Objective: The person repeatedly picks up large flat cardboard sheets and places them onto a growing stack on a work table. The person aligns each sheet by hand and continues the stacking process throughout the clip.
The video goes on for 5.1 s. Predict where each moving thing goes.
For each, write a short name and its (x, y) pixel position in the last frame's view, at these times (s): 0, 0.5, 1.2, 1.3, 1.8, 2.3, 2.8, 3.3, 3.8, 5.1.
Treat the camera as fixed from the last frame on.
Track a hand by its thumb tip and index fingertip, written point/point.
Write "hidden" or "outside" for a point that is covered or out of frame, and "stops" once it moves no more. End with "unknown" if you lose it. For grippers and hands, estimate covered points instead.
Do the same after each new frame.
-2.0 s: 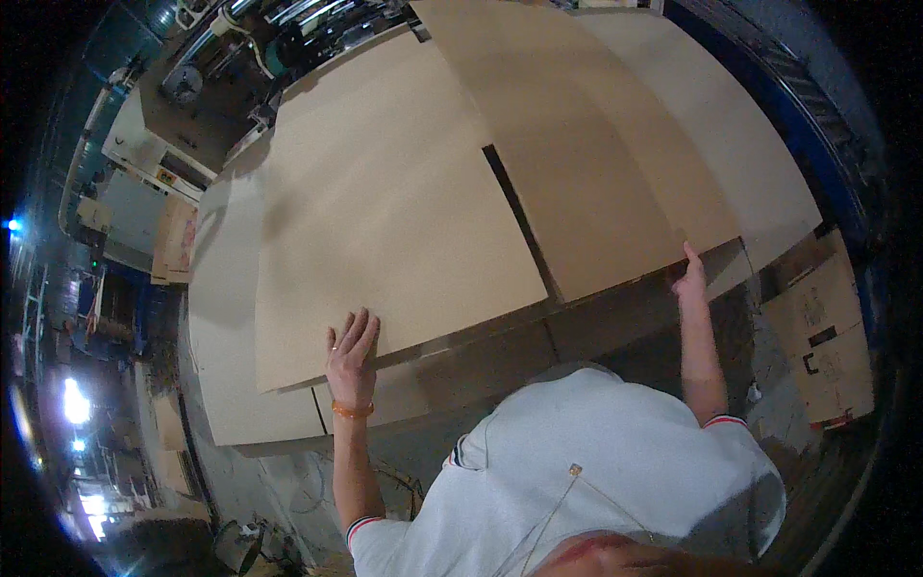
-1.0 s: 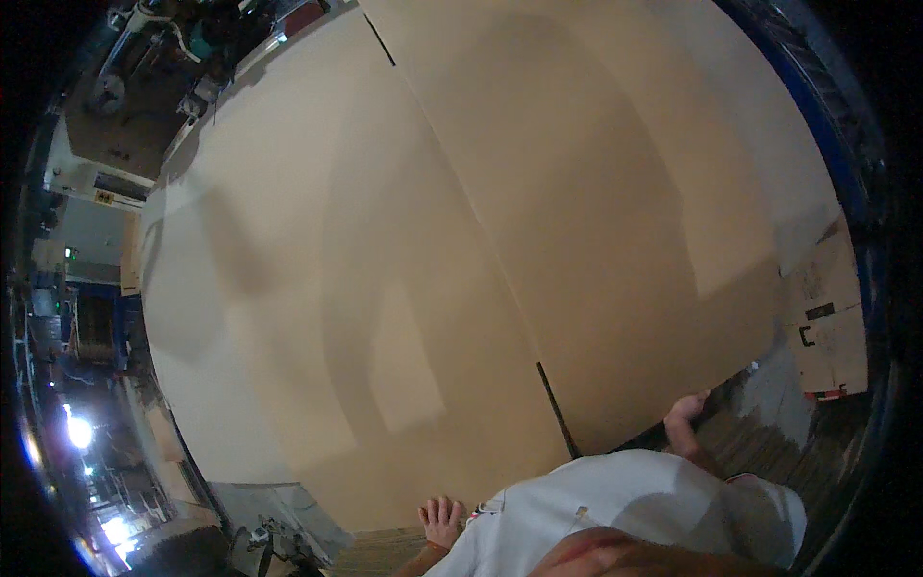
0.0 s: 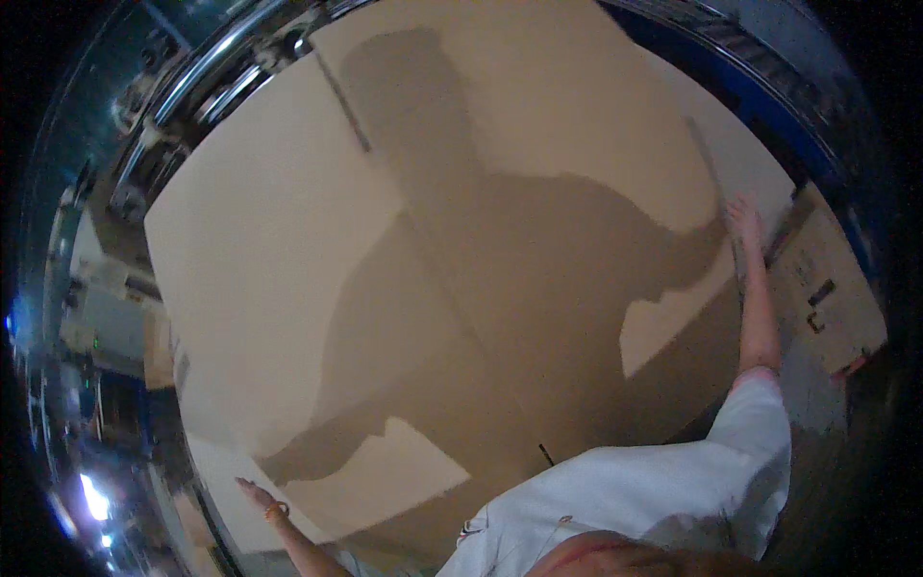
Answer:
folded brown cardboard box blank: (454, 281) (424, 245) (425, 259) (430, 262) (470, 348) (500, 375) (432, 266) (422, 243) (411, 278) (374, 246)
left hand: (242, 487)/(242, 486) (205, 412)/(225, 409) (202, 435)/(212, 434) (218, 453)/(230, 449) (273, 519)/(279, 515) (304, 532)/(297, 533) (196, 412)/(212, 411) (235, 432)/(247, 433) (236, 472)/(247, 469) (375, 445)/(357, 427)
right hand: (726, 204)/(718, 202) (691, 104)/(673, 116) (693, 109)/(698, 121) (713, 125)/(708, 135) (742, 167)/(749, 184) (746, 220)/(744, 220) (684, 89)/(692, 94) (675, 134)/(682, 126) (718, 165)/(722, 164) (603, 275)/(596, 249)

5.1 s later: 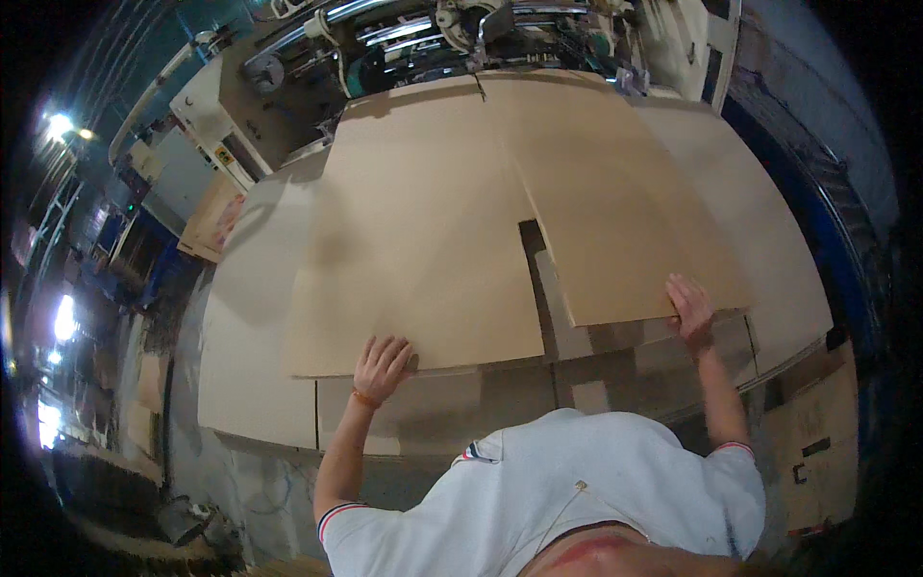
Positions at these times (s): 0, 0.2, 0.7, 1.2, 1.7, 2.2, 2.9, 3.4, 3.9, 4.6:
folded brown cardboard box blank: (508, 202) (507, 206) (534, 223) (536, 223) (523, 210) (522, 205) (513, 177) (513, 156) (503, 128) (478, 88)
left hand: (412, 372)/(408, 347) (403, 375)/(402, 352) (388, 392)/(390, 381) (367, 378)/(366, 363) (428, 393)/(426, 371) (433, 383)/(434, 353) (420, 340)/(422, 320) (412, 282)/(415, 265) (413, 213)/(418, 198) (425, 217)/(430, 201)
right hand: (666, 306)/(668, 284) (678, 301)/(676, 280) (779, 303)/(779, 306) (745, 290)/(755, 283) (666, 338)/(662, 330) (658, 319)/(657, 313) (651, 293)/(650, 273) (649, 245)/(644, 230) (626, 186)/(620, 173) (609, 162)/(610, 142)

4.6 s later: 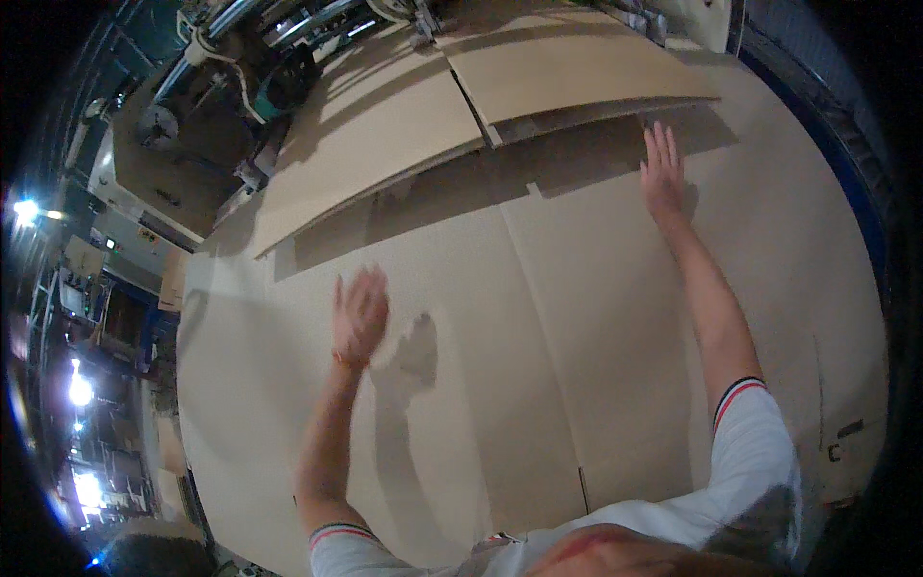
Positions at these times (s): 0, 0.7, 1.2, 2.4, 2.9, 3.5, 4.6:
large slotted cardboard sheet: (526, 281) (526, 281) (526, 281) (456, 536) (499, 485) (465, 434) (533, 523)
left hand: (381, 302)/(382, 278) (315, 538)/(297, 545) (285, 531)/(288, 543) outside outside (307, 569)/(292, 559) (256, 533)/(254, 528)
right hand: (647, 161)/(649, 130) (671, 457)/(670, 442) (696, 476)/(711, 450) (661, 0)/(590, 107) (416, 136)/(426, 173) (579, 264)/(568, 269) unknown

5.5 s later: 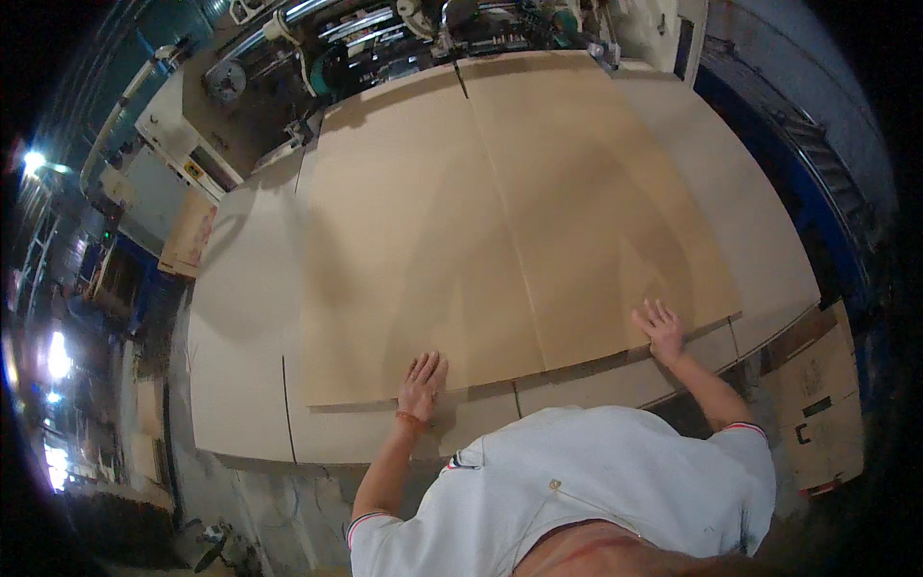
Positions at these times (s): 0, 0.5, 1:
left hand: (436, 383)/(444, 358) (409, 359)/(414, 342) (422, 350)/(431, 328)
right hand: (650, 331)/(635, 310) (654, 302)/(638, 289) (641, 296)/(625, 283)

